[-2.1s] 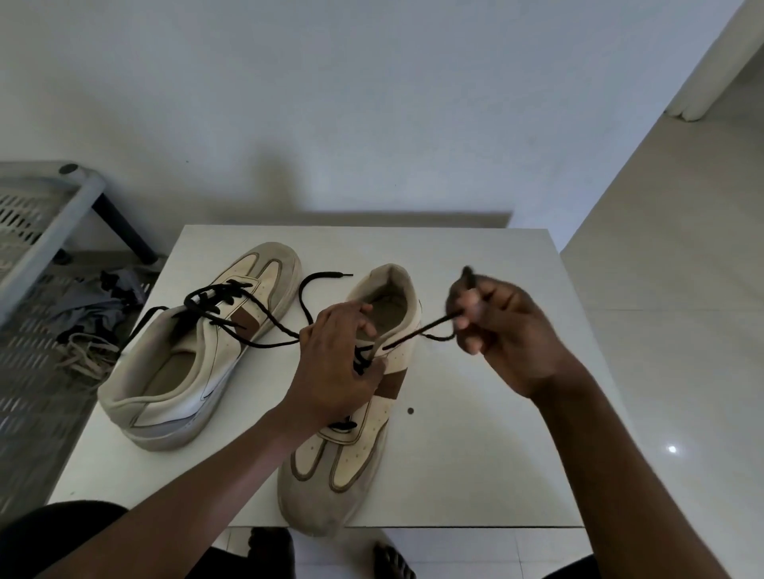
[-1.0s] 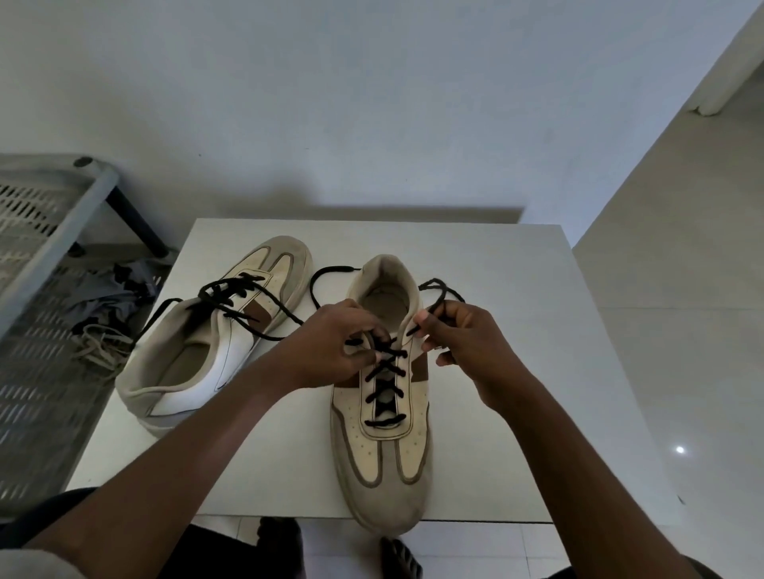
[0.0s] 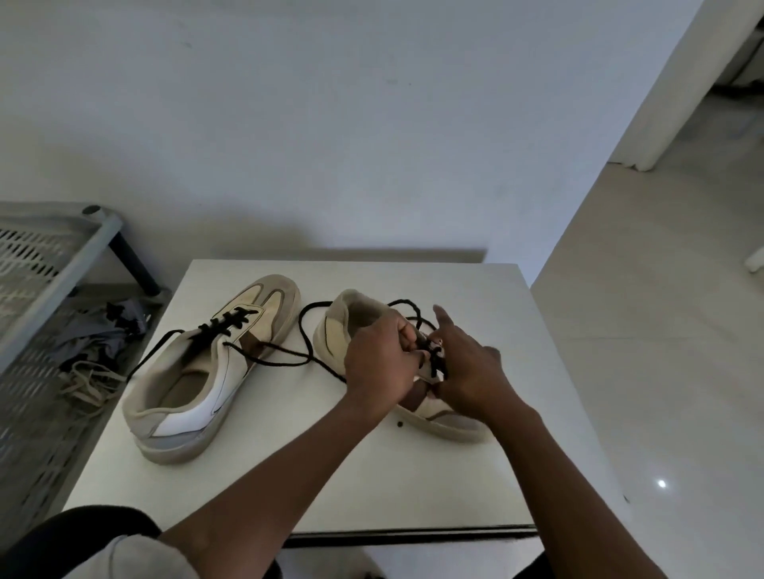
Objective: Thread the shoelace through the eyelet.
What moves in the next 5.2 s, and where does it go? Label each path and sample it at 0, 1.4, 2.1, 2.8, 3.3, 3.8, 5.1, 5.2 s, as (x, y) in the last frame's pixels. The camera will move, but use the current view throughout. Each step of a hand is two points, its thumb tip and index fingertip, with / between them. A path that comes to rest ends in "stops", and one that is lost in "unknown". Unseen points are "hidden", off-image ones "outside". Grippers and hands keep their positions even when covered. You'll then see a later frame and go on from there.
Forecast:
beige sneaker: (400, 376) (365, 381) (369, 375) (361, 377) stops
black shoelace: (426, 349) (361, 346) (359, 335) (360, 345) (356, 328) (352, 340) (353, 323) (349, 320)
left hand: (424, 351)/(414, 341) (367, 375)/(342, 360) (355, 363)/(336, 375) (332, 323)/(304, 349) (330, 292)/(342, 314) (344, 296)/(335, 333) (347, 285)/(331, 275) (353, 282)/(339, 273)
right hand: (423, 385)/(438, 303) (387, 366)/(395, 374) (425, 285)/(433, 291) (396, 361)/(400, 366) (408, 252)/(386, 280) (386, 289)/(363, 284) (365, 298)/(360, 299) (350, 296)/(341, 289)

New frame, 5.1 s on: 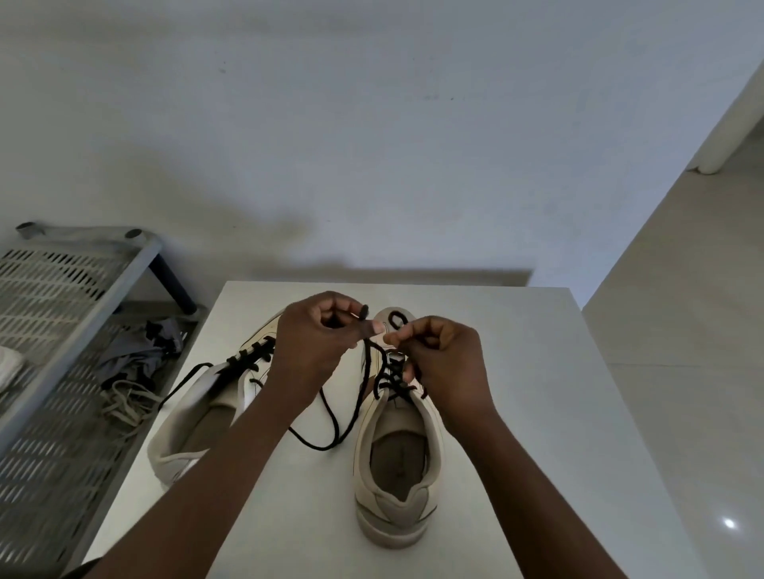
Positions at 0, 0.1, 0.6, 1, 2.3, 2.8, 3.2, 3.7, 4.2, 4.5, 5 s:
beige sneaker: (398, 424) (398, 424) (398, 424) (398, 424) (398, 424) (398, 424) (398, 424) (392, 421) (414, 398) (398, 394) (413, 386)
beige sneaker: (221, 394) (221, 394) (221, 394) (221, 394) (221, 394) (221, 394) (221, 394) (235, 402) (240, 410) (284, 409) (294, 405)
black shoelace: (388, 368) (384, 366) (395, 359) (400, 377) (394, 369) (398, 385) (396, 385) (387, 378) (398, 358) (357, 355) (375, 352)
black shoelace: (245, 359) (245, 359) (245, 359) (245, 359) (245, 359) (245, 359) (245, 359) (245, 359) (251, 364) (278, 366) (259, 369)
left hand: (382, 325)/(365, 314) (388, 322)/(373, 312) (404, 339)/(404, 331) (391, 349)/(393, 349) (385, 342)/(380, 334) (343, 360)/(343, 353) (343, 342)/(347, 340) (218, 379)/(233, 344) (229, 390)/(229, 367) (274, 393)/(266, 380) (206, 325)/(209, 363)
right hand: (402, 339)/(396, 341) (385, 338)/(376, 330) (400, 335)/(386, 331) (404, 339)/(403, 329) (390, 364)/(382, 345) (463, 397)/(468, 413) (459, 350)/(445, 356) (392, 413)/(401, 363) (437, 382)/(425, 348) (376, 378)/(361, 332) (313, 375)/(333, 395)

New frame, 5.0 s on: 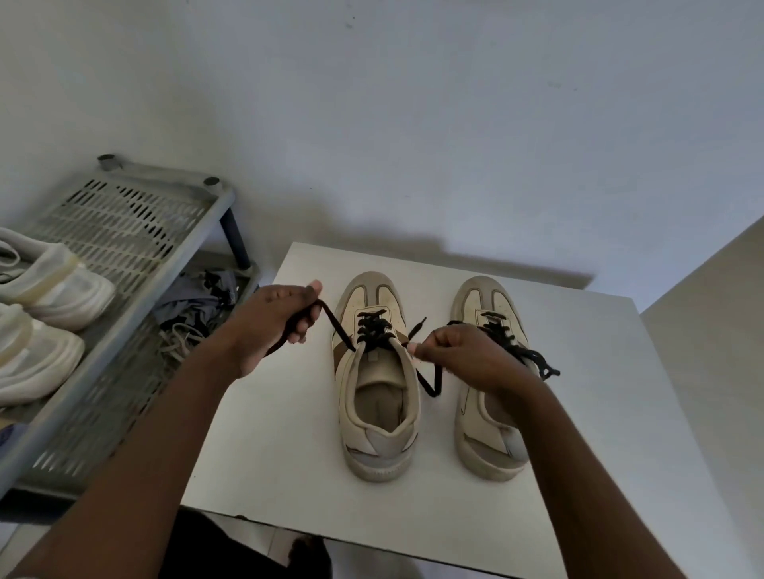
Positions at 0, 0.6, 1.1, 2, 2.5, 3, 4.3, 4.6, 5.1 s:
beige sneaker: (492, 380) (492, 380) (492, 380) (492, 380) (492, 380) (492, 380) (492, 380) (500, 377) (471, 354)
beige sneaker: (376, 374) (376, 374) (376, 374) (376, 374) (376, 374) (376, 374) (376, 374) (379, 365) (387, 351)
black shoelace: (506, 340) (506, 340) (506, 340) (506, 340) (506, 340) (506, 340) (506, 340) (509, 345) (471, 317)
black shoelace: (374, 332) (373, 312) (374, 312) (375, 319) (373, 316) (375, 314) (385, 335) (381, 333) (388, 318)
left hand: (322, 282)/(319, 319) (372, 267)/(371, 255) (372, 261)/(368, 245) (363, 301)/(371, 293) (362, 292)/(353, 295) (357, 288)/(353, 296) (417, 380)/(392, 388) (429, 387)/(404, 397) (424, 367)/(414, 368)
right hand: (411, 346)/(429, 368) (394, 252)/(374, 258) (380, 279)/(367, 272) (379, 295)/(375, 292) (381, 300)/(373, 288) (398, 310)/(399, 316) (500, 370)/(511, 378) (470, 381)/(490, 374) (455, 362)/(461, 351)

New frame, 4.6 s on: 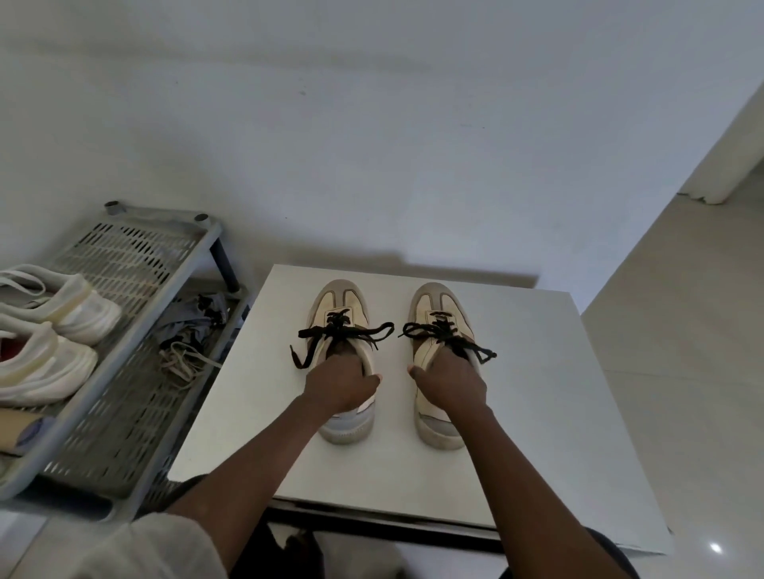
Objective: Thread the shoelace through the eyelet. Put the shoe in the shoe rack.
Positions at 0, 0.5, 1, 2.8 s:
beige sneaker: (442, 362) (419, 345) (359, 251) (126, 212)
beige sneaker: (341, 359) (349, 347) (298, 282) (76, 249)
black shoelace: (443, 333) (413, 314) (350, 228) (106, 200)
black shoelace: (338, 331) (346, 319) (284, 253) (45, 224)
left hand: (380, 372)/(359, 382) (379, 358)/(367, 358) (330, 283)/(324, 284) (124, 230)/(118, 224)
right hand: (412, 364)/(432, 359) (402, 351)/(408, 342) (354, 264)/(354, 261) (137, 221)/(134, 220)

